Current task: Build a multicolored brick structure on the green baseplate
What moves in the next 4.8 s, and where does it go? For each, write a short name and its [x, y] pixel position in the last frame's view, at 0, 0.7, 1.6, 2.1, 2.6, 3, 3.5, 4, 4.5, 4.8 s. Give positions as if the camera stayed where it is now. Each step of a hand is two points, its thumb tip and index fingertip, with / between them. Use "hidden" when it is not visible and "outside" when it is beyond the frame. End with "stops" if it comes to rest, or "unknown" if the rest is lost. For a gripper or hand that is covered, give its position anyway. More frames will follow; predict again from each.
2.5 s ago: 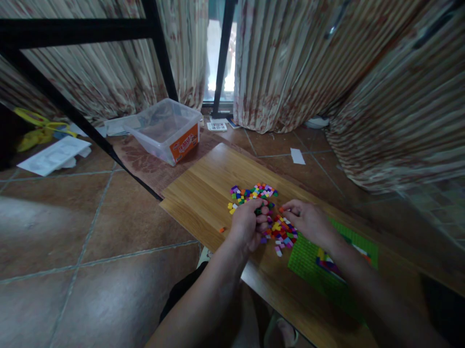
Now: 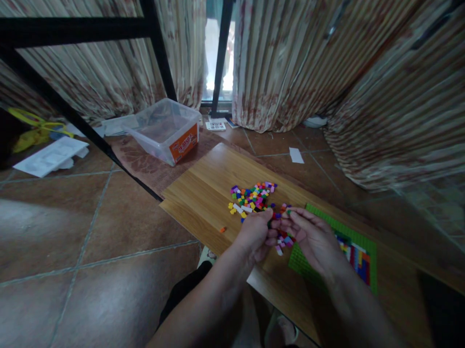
handful of dark green bricks: [270, 224] hidden [256, 218] [238, 209] [239, 210] [240, 209] [244, 210] [257, 214] [298, 243] [327, 256]
left hand: [274, 210]/[277, 218] [263, 211]/[267, 212] [258, 202]/[264, 203] [238, 192]/[241, 197] [240, 192]/[243, 197] [242, 193]/[243, 198] [244, 196]/[250, 196] [259, 203]/[265, 200] [302, 228]/[311, 226] [327, 243]/[341, 243]
right hand: [291, 214]/[288, 212] [271, 208]/[265, 208] [262, 205]/[255, 203] [272, 204]/[268, 205] [270, 210]/[266, 210] [268, 213]/[263, 213] [268, 208]/[269, 213] [277, 205]/[269, 202] [313, 234]/[302, 230] [348, 258]/[333, 244]

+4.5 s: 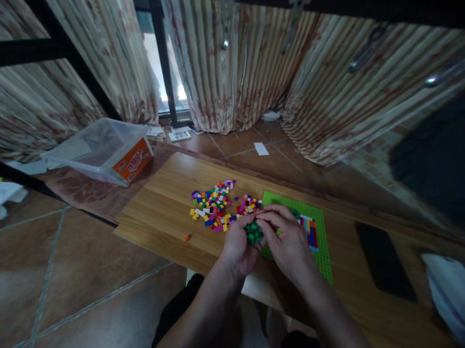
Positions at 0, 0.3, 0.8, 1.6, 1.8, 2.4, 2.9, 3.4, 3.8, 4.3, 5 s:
handful of dark green bricks: [253, 232] [278, 236] [279, 234] [279, 238] [279, 238] [278, 238] [277, 238] [276, 236] [275, 237] [279, 237] [268, 237]
small dark green brick: hidden hidden [323, 217] [295, 213] [293, 213] [296, 212] hidden hidden hidden hidden hidden
left hand: [255, 217]/[259, 213] [277, 224]/[285, 221] [280, 220]/[290, 218] [280, 222]/[286, 222] [281, 223]/[287, 223] [280, 223]/[284, 223] [280, 222]/[285, 222] [278, 223]/[283, 220] [279, 222]/[283, 219] [284, 217]/[285, 211] [267, 217]/[276, 218]
right hand: [261, 220]/[254, 219] [292, 232]/[280, 224] [326, 221]/[318, 216] [298, 214]/[294, 214] [297, 215]/[293, 215] [297, 214]/[297, 213] [299, 209]/[295, 210] [297, 209]/[293, 212] [305, 211]/[299, 210] [287, 225]/[280, 219] [314, 213]/[311, 210]

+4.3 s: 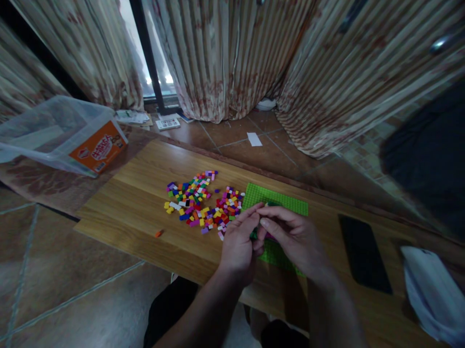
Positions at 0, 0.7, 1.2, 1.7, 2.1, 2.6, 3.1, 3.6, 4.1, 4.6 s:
handful of dark green bricks: [254, 234] [245, 233] [245, 233] [246, 233] [246, 232] [245, 232] [249, 232] [253, 235] stops
left hand: [260, 213]/[264, 205] [245, 212]/[254, 213] [245, 212]/[254, 213] [246, 212]/[255, 213] [246, 213]/[254, 213] [245, 212]/[253, 213] [244, 209]/[261, 217] [246, 204]/[255, 227] [252, 210]/[258, 230] [258, 214]/[259, 226]
right hand: [262, 221]/[256, 214] [294, 207]/[292, 204] [275, 208]/[271, 206] [273, 208]/[270, 207] [276, 208]/[272, 206] [274, 208]/[272, 206] [272, 211]/[265, 209] [256, 226]/[247, 223] [259, 221]/[255, 220] [262, 220]/[257, 217]

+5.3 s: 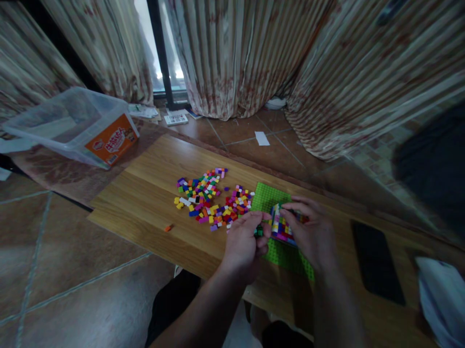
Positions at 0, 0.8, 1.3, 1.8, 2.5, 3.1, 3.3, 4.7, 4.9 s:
handful of dark green bricks: [259, 232] [258, 231] [262, 232] [261, 230] [264, 234] [271, 238] [269, 236] [263, 232] [263, 233]
small dark green brick: hidden hidden hidden hidden [274, 218] [280, 223] [297, 212] [295, 207] [295, 207]
left hand: [263, 213]/[270, 219] [261, 211]/[268, 218] [254, 202]/[274, 221] [256, 204]/[269, 221] [273, 216]/[271, 225] [282, 219]/[282, 232] [280, 217]/[280, 228] [271, 215]/[270, 220] [270, 215]/[271, 221]
right hand: [283, 209]/[282, 208] [279, 206]/[281, 205] [292, 215]/[287, 210] [269, 233]/[260, 227] [275, 224]/[274, 217] [286, 224]/[277, 220] [292, 221]/[288, 217] [296, 209]/[294, 204] [295, 209]/[296, 202]

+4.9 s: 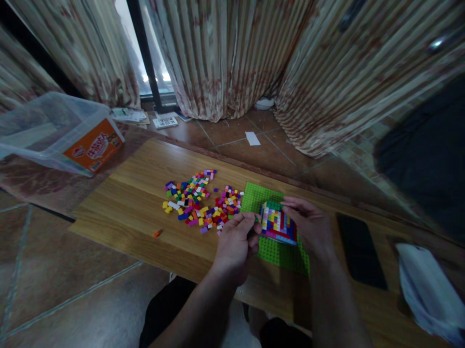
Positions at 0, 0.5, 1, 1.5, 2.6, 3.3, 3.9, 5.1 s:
small dark green brick: hidden hidden [257, 219] [290, 208] [283, 210] [284, 209] [283, 208] hidden
left hand: [257, 214]/[259, 220] [256, 210]/[259, 220] [253, 205]/[258, 230] [255, 210]/[261, 221] [249, 212]/[258, 217] [253, 214]/[258, 218] [252, 214]/[258, 218] [260, 219]/[266, 216]
right hand: [282, 206]/[284, 200] [289, 205]/[290, 200] [259, 222]/[256, 217] [287, 213]/[289, 207] [287, 215]/[284, 213] [288, 213]/[285, 213] [284, 211]/[284, 209] [275, 216]/[271, 212]

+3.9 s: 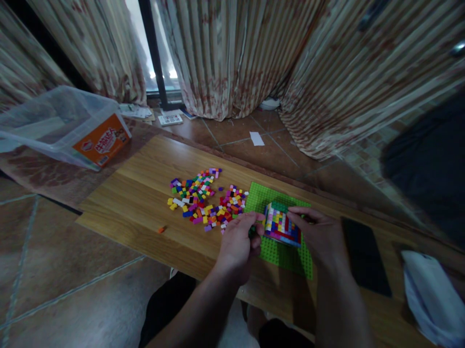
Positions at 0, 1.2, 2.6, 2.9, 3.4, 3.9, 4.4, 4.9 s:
small dark green brick: hidden [276, 212] [293, 207] stops
left hand: [257, 214]/[264, 218] [265, 219]/[272, 217] [258, 220]/[263, 216] [261, 218]/[264, 216] [262, 217]/[265, 216] [262, 218]/[265, 218] [267, 218]/[265, 220] [261, 215]/[266, 217]
right hand: [289, 212]/[288, 210] [281, 217]/[277, 212] [298, 211]/[291, 207] [294, 211]/[285, 206] [297, 210]/[289, 205] [295, 208]/[288, 208] [294, 208]/[288, 208] [302, 205]/[296, 204]

